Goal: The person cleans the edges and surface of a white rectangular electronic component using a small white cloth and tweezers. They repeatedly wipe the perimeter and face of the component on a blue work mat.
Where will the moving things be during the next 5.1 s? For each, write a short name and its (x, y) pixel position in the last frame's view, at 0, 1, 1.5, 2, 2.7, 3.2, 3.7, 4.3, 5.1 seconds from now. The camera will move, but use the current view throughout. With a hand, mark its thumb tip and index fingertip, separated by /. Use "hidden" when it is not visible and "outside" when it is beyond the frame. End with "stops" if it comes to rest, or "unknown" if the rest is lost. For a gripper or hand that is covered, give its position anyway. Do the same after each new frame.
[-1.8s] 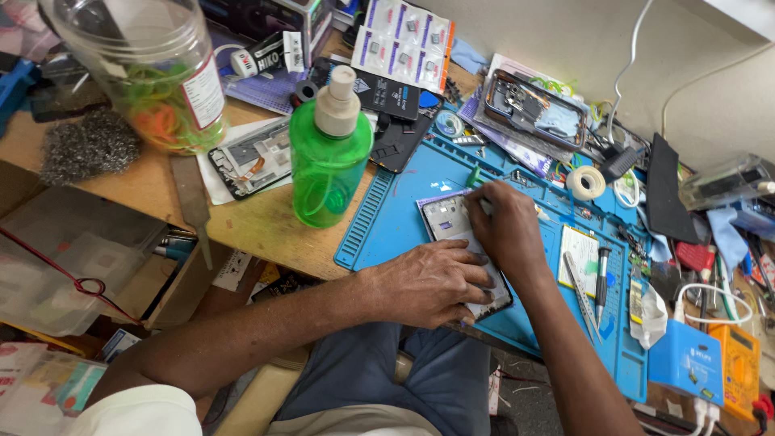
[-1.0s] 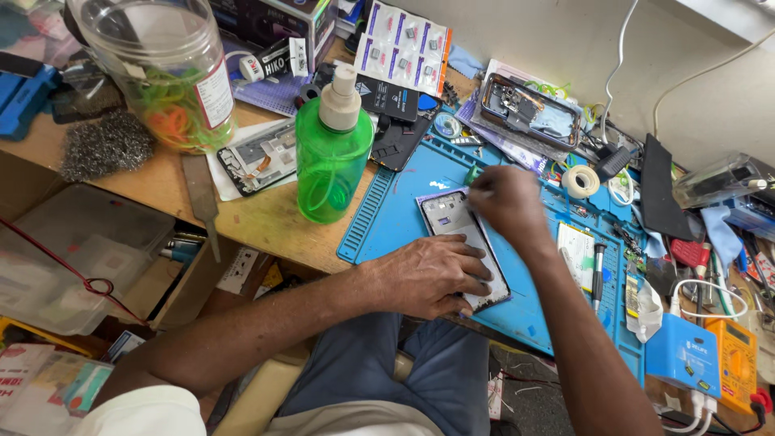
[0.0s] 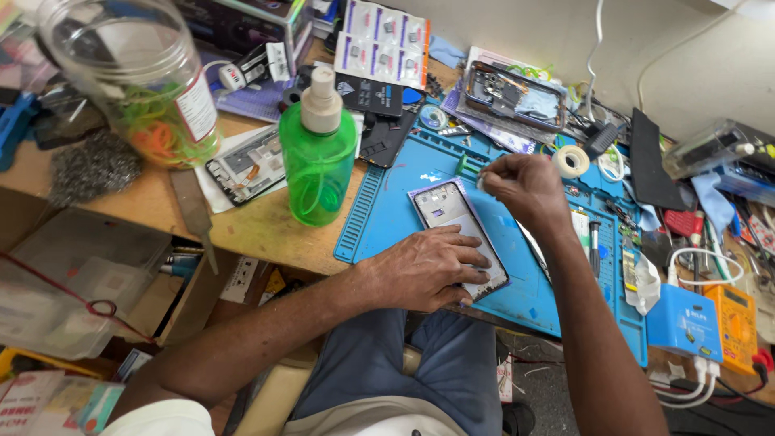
white rectangular phone frame: (460, 240) (458, 242) (462, 237) (462, 238) (460, 238) (459, 239) (472, 250) (459, 263) (451, 258)
small white cloth: (483, 183) (465, 195) (455, 200) (496, 273) (485, 247) (496, 276) (545, 301) (502, 269) (491, 247)
purple bubble-wrap sleeve: (457, 237) (457, 237) (457, 237) (457, 237) (457, 237) (457, 237) (468, 250) (447, 258) (435, 252)
left hand: (466, 307)/(484, 283) (464, 309)/(484, 285) (464, 303)/(485, 280) (462, 299)/(486, 276) (464, 304)/(487, 284) (463, 302)/(486, 279) (440, 290)/(500, 240) (467, 301)/(487, 258) (462, 296)/(478, 254)
right hand: (481, 179)/(479, 177) (455, 186)/(458, 184) (466, 203)/(472, 206) (498, 261)/(502, 260) (494, 252)/(499, 253) (498, 262)/(503, 263) (553, 296)/(552, 293) (513, 264)/(515, 259) (497, 244)/(501, 245)

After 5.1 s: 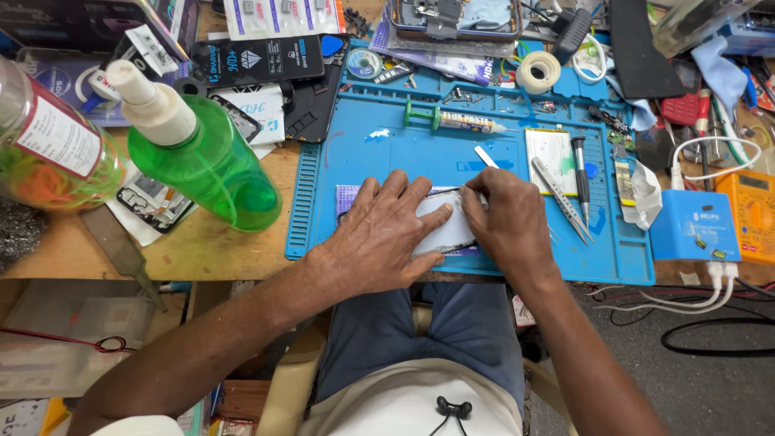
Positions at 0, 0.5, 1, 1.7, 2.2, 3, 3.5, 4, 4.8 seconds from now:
small white cloth: (464, 196) (474, 101) stops
long silver tweezers: (495, 168) (495, 168) (642, 191) (513, 265) (521, 262) (520, 261) (518, 262) (516, 258) (508, 254)
right hand: (467, 193)/(473, 191) (553, 181)/(559, 171) (566, 211)/(585, 184) (474, 236)/(481, 218) (477, 225)/(483, 214) (476, 229)/(484, 219) (474, 228)/(482, 219) (472, 229)/(480, 217) (470, 224)/(478, 213)

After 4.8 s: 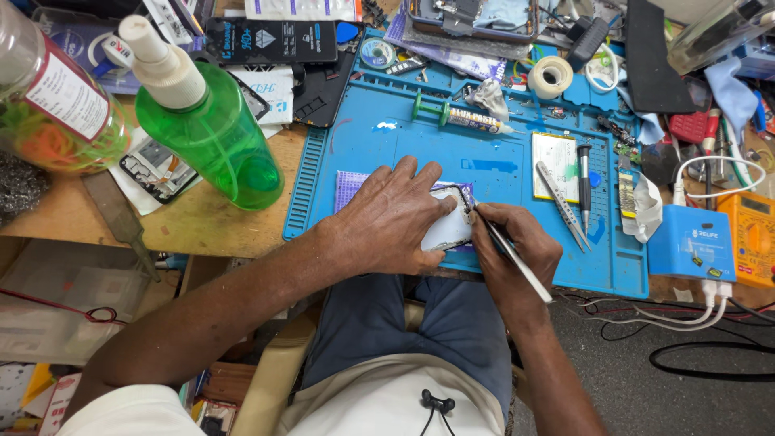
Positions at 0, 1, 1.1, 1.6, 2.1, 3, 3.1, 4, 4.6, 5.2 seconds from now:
long silver tweezers: (510, 252) (521, 233) (520, 231) (519, 239) (514, 242) (516, 253) (517, 260) (519, 243) (513, 269) (510, 267)

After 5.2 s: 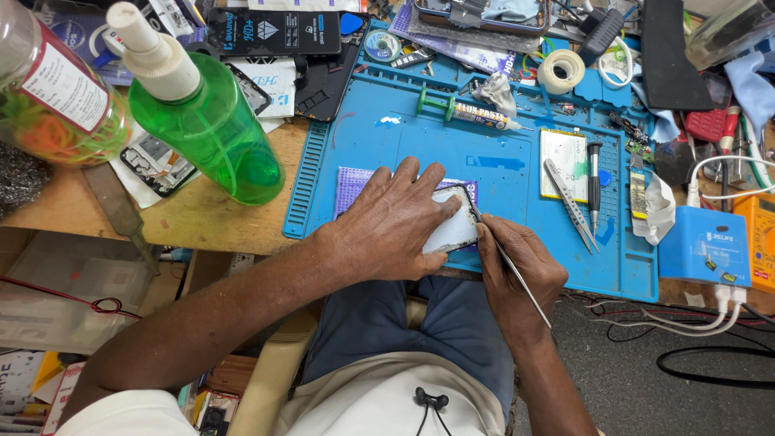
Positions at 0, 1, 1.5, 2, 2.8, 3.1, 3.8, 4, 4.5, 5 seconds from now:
long silver tweezers: (515, 271) (515, 268) (513, 251) (514, 256) (521, 242) (523, 241) (539, 220) stops
right hand: (481, 230)/(486, 215) (482, 222)/(485, 211) (479, 220)/(482, 210) (477, 213)/(481, 201) (479, 207)/(481, 197) (478, 207)/(480, 196) (485, 200)/(483, 191) stops

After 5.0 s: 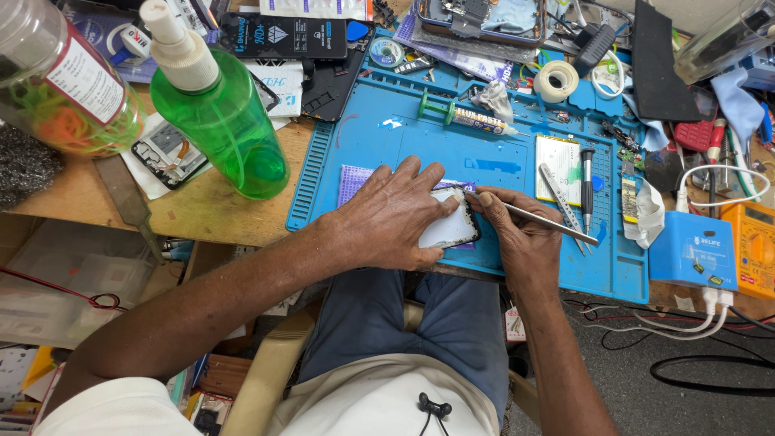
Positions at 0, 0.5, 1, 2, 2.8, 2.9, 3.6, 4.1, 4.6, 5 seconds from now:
long silver tweezers: (534, 217) (534, 218) (552, 231) (571, 248) (525, 362) (570, 351) (521, 260) (507, 261) (512, 267) (528, 259)
left hand: (429, 256)/(451, 202) (428, 255)/(450, 202) (449, 204)/(450, 183) (457, 195)/(464, 185) (429, 348)/(423, 329) (422, 316)/(409, 302) (438, 257)/(450, 217) (436, 257)/(439, 225) (435, 258)/(443, 225) (435, 259)/(446, 225)
right hand: (482, 199)/(478, 190) (483, 201)/(479, 192) (513, 206)/(512, 192) (536, 222)/(536, 204) (467, 353)/(460, 335) (502, 316)/(492, 302) (484, 227)/(488, 209) (471, 224)/(476, 207) (475, 222)/(480, 209) (492, 224)/(492, 214)

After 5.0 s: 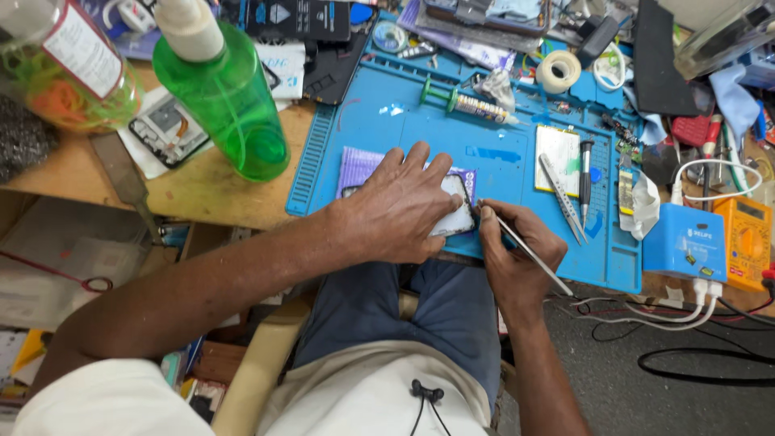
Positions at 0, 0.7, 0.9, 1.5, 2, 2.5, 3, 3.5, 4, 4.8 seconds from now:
long silver tweezers: (524, 247) (524, 251) (524, 250) (532, 249) (526, 247) (522, 247) (519, 254) (520, 252) (518, 232) (526, 210)
right hand: (490, 211)/(490, 201) (486, 211)/(489, 201) (484, 211)/(488, 200) (491, 209)/(492, 195) (486, 209)/(490, 196) (482, 208)/(487, 195) (481, 202)/(487, 190) (481, 199)/(488, 187) (477, 194)/(480, 182) (468, 191)/(470, 177)

